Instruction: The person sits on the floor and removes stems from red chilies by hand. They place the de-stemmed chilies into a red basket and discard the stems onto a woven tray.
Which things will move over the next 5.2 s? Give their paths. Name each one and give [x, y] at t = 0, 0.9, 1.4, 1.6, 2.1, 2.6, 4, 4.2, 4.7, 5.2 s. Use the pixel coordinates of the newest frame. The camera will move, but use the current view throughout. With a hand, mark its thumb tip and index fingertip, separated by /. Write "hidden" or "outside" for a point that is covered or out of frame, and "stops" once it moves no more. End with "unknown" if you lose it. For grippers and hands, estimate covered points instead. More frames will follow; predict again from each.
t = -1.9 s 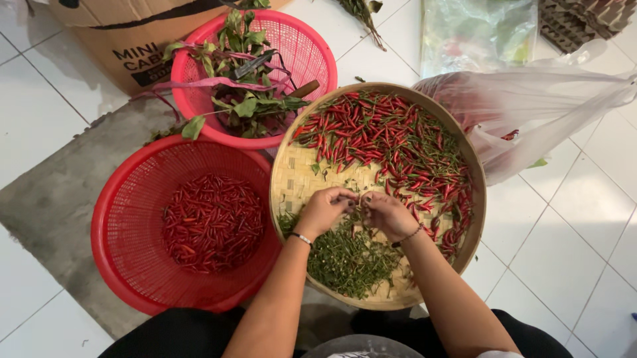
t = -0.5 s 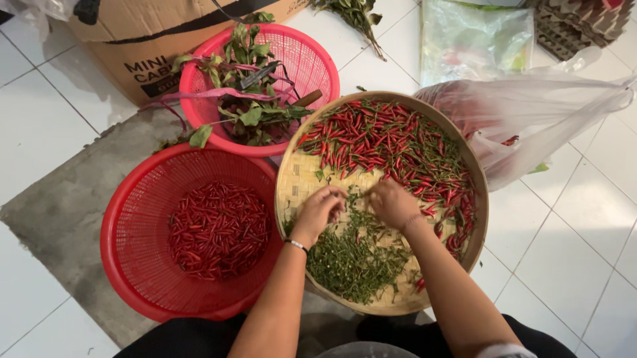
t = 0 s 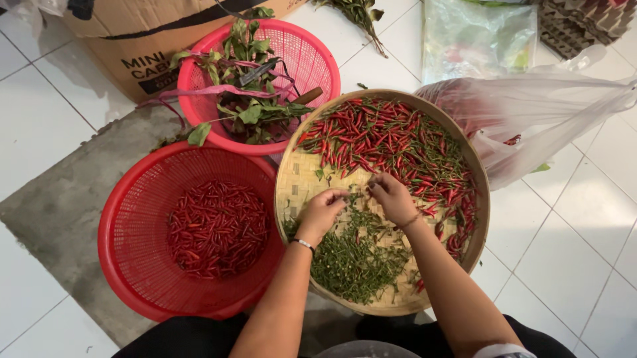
handful of red chilies: [338, 203] [349, 204] [342, 205] [340, 201] [340, 197] [255, 186] hidden hidden hidden hidden
handful of red chilies: hidden hidden hidden hidden hidden hidden [359, 236] [341, 220] hidden hidden
left hand: [345, 199]/[349, 194] [352, 203]/[354, 208] [344, 205]/[346, 205] [337, 197]/[345, 198] [345, 192]/[348, 191] [246, 175]/[246, 173] [352, 235]/[358, 237] [342, 223]/[340, 223] [325, 212]/[323, 217] [333, 193]/[330, 182]
right hand: [372, 186]/[371, 189] [366, 200]/[366, 199] [364, 205]/[362, 205] [369, 175]/[362, 171] [355, 198]/[356, 191] [358, 171]/[350, 162] [362, 224]/[361, 233] [352, 219]/[351, 217] [350, 223]/[353, 214] [373, 183]/[376, 179]

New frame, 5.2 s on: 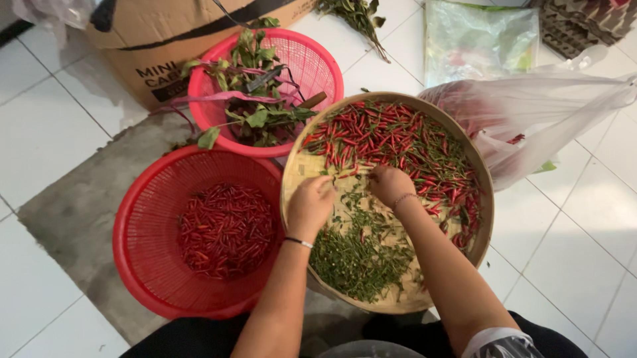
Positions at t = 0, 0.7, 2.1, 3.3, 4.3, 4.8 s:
handful of red chilies: hidden [350, 204] [351, 204] [347, 205] [348, 201] [327, 203]
left hand: [331, 190]/[328, 180] [350, 204]/[353, 200] [358, 207]/[358, 204] [351, 207]/[350, 207] [357, 204]/[354, 201] [326, 191]/[333, 193]
right hand: [371, 180]/[374, 176] [373, 190]/[376, 189] [366, 201]/[364, 201] [360, 202]/[360, 201] [363, 198]/[361, 197] [357, 174]/[356, 171]

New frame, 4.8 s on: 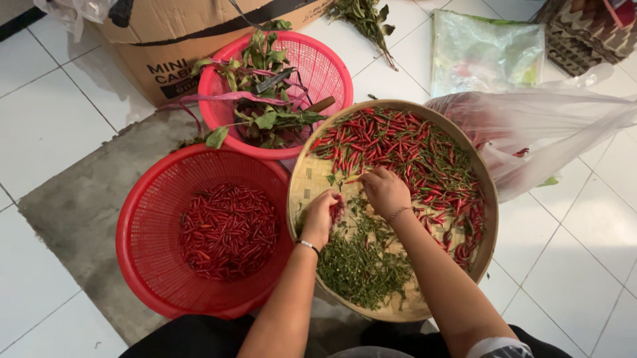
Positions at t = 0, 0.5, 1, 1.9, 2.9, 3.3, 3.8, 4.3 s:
handful of red chilies: hidden hidden hidden hidden [377, 230] [359, 225] [361, 213] [358, 216]
left hand: [335, 198]/[342, 200] [329, 193]/[337, 196] [317, 187]/[328, 189] [315, 178]/[309, 162] [376, 230]/[380, 226] [360, 223]/[361, 222] [367, 215]/[367, 207] [360, 202]/[364, 207]
right hand: [367, 182]/[365, 179] [355, 183]/[358, 182] [352, 172]/[345, 166] [402, 198]/[394, 191] [385, 222]/[382, 221] [386, 218]/[386, 217] [380, 214]/[382, 212] [390, 198]/[392, 193]

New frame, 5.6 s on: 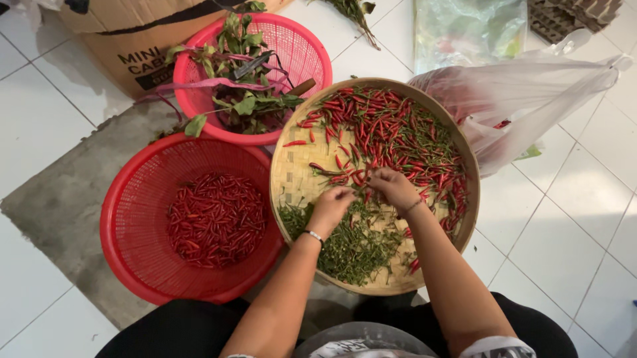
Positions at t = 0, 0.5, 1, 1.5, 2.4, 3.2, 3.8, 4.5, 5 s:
left hand: [354, 195]/[355, 194] [339, 188]/[342, 199] [343, 188]/[350, 192] [335, 184]/[338, 192] [336, 184]/[343, 187] [341, 194]/[349, 199] [341, 190]/[344, 193] [359, 201]/[360, 204] [338, 186]/[337, 192]
right hand: [369, 178]/[373, 186] [371, 225]/[367, 226] [379, 190]/[381, 184] [360, 217]/[357, 214] [366, 171]/[371, 167] [359, 179]/[364, 175] [368, 186]/[371, 185] [363, 191]/[365, 190] [370, 190]/[372, 186]

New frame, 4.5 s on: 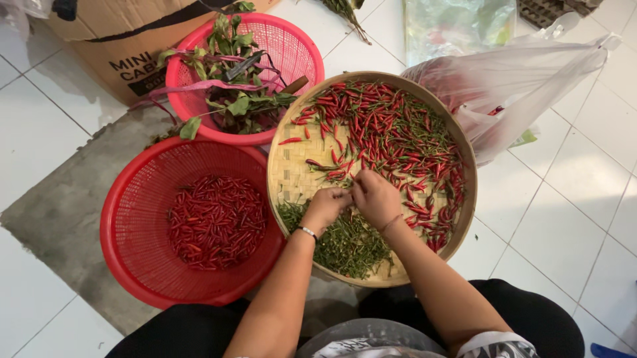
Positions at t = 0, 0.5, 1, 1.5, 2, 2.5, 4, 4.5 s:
handful of red chilies: [344, 199] [327, 200] [311, 195] hidden hidden hidden hidden hidden
handful of red chilies: hidden hidden hidden hidden hidden hidden [339, 196] [313, 199]
left hand: [354, 196]/[356, 199] [332, 182]/[332, 189] [313, 177]/[315, 181] [253, 172]/[233, 160] [334, 203]/[333, 201] [331, 195]/[328, 195] [350, 199]/[350, 194] [313, 186]/[320, 183]
right hand: [357, 186]/[360, 185] [365, 185]/[367, 181] [346, 200]/[347, 199] [345, 179]/[345, 177] [345, 192]/[348, 189] [327, 177]/[328, 170] [358, 187]/[359, 190] [353, 161]/[355, 159]

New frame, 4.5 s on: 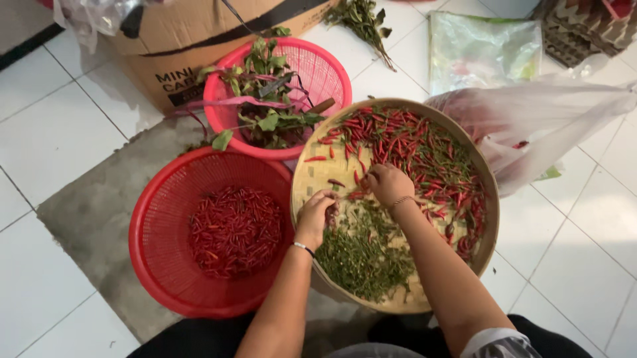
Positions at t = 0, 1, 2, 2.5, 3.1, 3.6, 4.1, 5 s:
handful of red chilies: [330, 211] [326, 202] [310, 197] [319, 199] [322, 205] [322, 204] [299, 197] [315, 203]
left hand: [331, 199]/[338, 196] [322, 188]/[328, 188] [308, 184]/[312, 184] [318, 193]/[321, 186] [320, 189]/[325, 191] [317, 192]/[324, 191] [284, 182]/[293, 188] [311, 194]/[316, 188]
right hand: [372, 176]/[374, 175] [358, 178]/[367, 176] [340, 184]/[343, 182] [349, 180]/[349, 179] [344, 184]/[345, 183] [335, 185]/[341, 182] [334, 164]/[334, 159] [341, 184]/[341, 185]

